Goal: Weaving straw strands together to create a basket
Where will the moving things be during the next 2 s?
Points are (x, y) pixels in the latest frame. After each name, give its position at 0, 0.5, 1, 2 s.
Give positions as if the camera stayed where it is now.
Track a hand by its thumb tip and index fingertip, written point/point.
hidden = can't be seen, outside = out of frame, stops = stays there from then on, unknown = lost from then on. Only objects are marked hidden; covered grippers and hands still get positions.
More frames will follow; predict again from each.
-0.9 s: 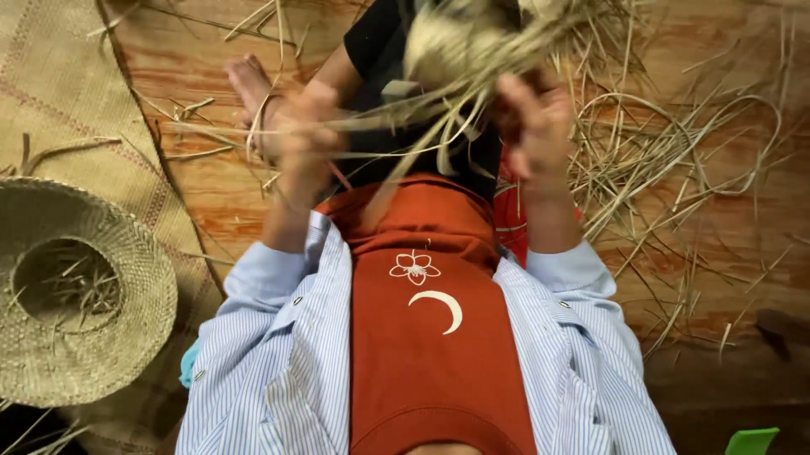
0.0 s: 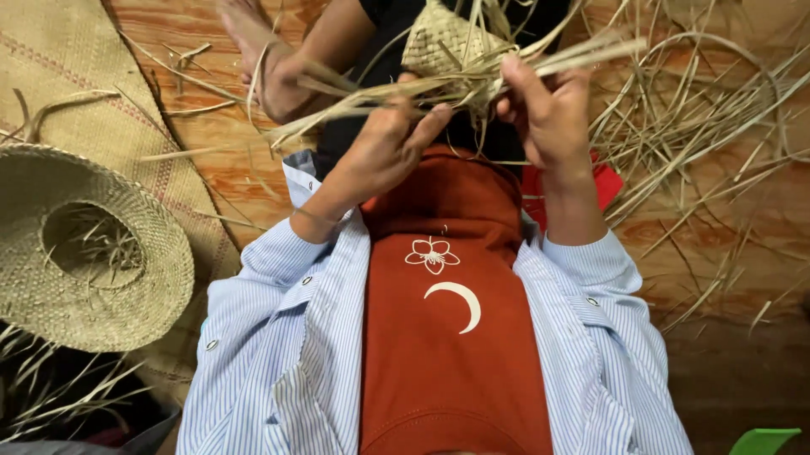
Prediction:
small unfinished straw basket with loose strands: (456, 53) (455, 71) (451, 74) (437, 77)
left hand: (444, 116)/(434, 109) (391, 134)/(416, 99) (409, 122)/(428, 104) (411, 120)/(403, 126)
right hand: (509, 65)/(508, 72) (510, 56)/(508, 69) (503, 57)/(503, 75) (473, 76)/(479, 98)

